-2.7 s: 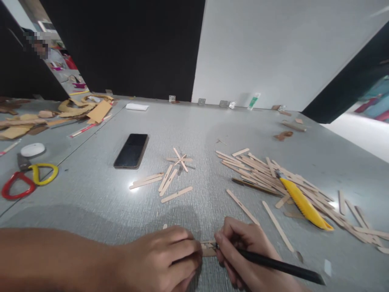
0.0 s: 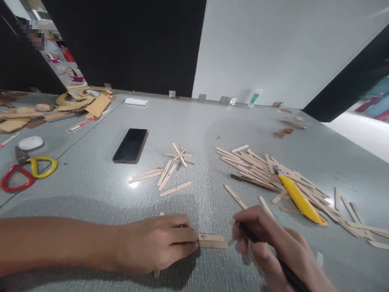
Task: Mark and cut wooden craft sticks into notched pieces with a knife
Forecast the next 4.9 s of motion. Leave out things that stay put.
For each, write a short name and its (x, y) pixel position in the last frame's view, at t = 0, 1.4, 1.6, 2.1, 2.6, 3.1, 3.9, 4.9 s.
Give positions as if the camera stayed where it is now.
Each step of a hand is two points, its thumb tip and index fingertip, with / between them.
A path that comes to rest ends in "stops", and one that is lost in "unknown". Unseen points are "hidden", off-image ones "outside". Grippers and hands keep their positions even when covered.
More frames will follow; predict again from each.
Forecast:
black pen: (277, 258) (259, 256) (257, 256) (256, 255) (256, 255) (255, 256) (255, 257) (259, 253)
right hand: (237, 234)/(230, 233) (205, 230)/(225, 256) (204, 231)/(225, 256) (204, 233)/(225, 256) (204, 229)/(225, 256) (203, 231)/(225, 257) (203, 234)/(226, 262) (205, 231)/(226, 257)

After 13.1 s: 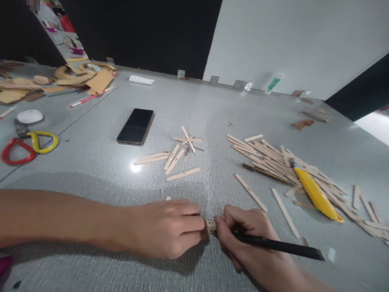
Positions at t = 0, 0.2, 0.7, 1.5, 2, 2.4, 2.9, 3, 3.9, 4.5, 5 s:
black pen: (269, 244) (269, 244) (270, 244) (268, 240) (267, 241) (267, 241) (273, 229) (273, 226) (265, 239) (267, 239) (269, 239)
right hand: (212, 217)/(234, 244) (214, 218)/(236, 244) (213, 217)/(236, 243) (213, 216)/(231, 243) (213, 215)/(232, 242) (213, 216)/(234, 245) (217, 208)/(236, 237) (218, 206)/(236, 234) (213, 215)/(235, 240) (217, 215)/(242, 238) (216, 214)/(241, 237)

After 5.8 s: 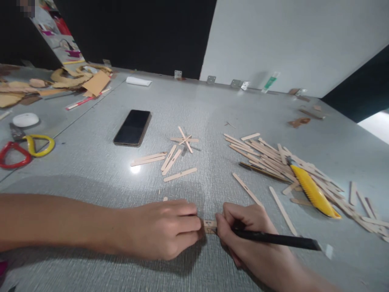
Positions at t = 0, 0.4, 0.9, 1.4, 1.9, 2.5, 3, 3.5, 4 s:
black pen: (267, 238) (268, 238) (266, 237) (282, 253) (285, 253) (250, 246) (245, 243) (242, 241) (242, 239)
wooden craft stick with dark notch marks: (208, 223) (208, 223) (208, 223) (208, 223) (208, 214) (205, 212) (205, 216) stops
wooden craft stick: (208, 230) (209, 230) (209, 231) (209, 230) (207, 227) (205, 227) (205, 223) stops
left hand: (197, 234)/(195, 236) (196, 234)/(191, 237) (197, 235)/(192, 238) (195, 235)/(197, 239) (191, 209)/(201, 216) (196, 211)/(203, 213) (197, 213)/(198, 216) (200, 225)/(197, 220) (201, 223)/(199, 222)
right hand: (212, 219)/(236, 243) (212, 218)/(235, 243) (212, 219)/(235, 244) (222, 214)/(238, 247) (225, 209)/(235, 234) (216, 230)/(213, 216) (216, 224)/(212, 222) (221, 225)/(212, 222) (222, 225)/(214, 227)

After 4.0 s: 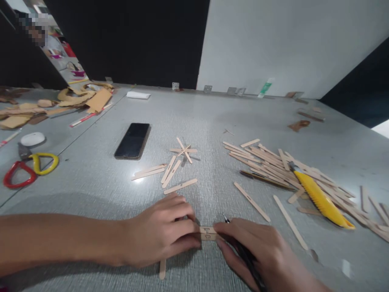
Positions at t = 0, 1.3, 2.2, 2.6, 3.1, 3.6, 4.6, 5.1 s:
black pen: (246, 256) (245, 257) (246, 258) (246, 259) (246, 259) (247, 259) (257, 254) (254, 251)
wooden craft stick with dark notch marks: (206, 230) (207, 231) (207, 231) (206, 231) (206, 231) (206, 230) (207, 222) (208, 222)
wooden craft stick: (207, 237) (207, 237) (207, 237) (207, 238) (207, 238) (207, 238) (209, 229) (209, 229)
left hand: (202, 239)/(200, 238) (200, 241)/(203, 240) (200, 243)/(193, 245) (199, 241)/(197, 243) (200, 241)/(195, 244) (200, 241)/(195, 244) (198, 231)/(204, 232) (195, 229)/(203, 234)
right hand: (225, 240)/(216, 242) (225, 238)/(216, 242) (224, 240)/(219, 245) (223, 238)/(215, 240) (225, 240)/(216, 240) (225, 238)/(215, 240) (229, 232)/(225, 234) (237, 232)/(238, 252)

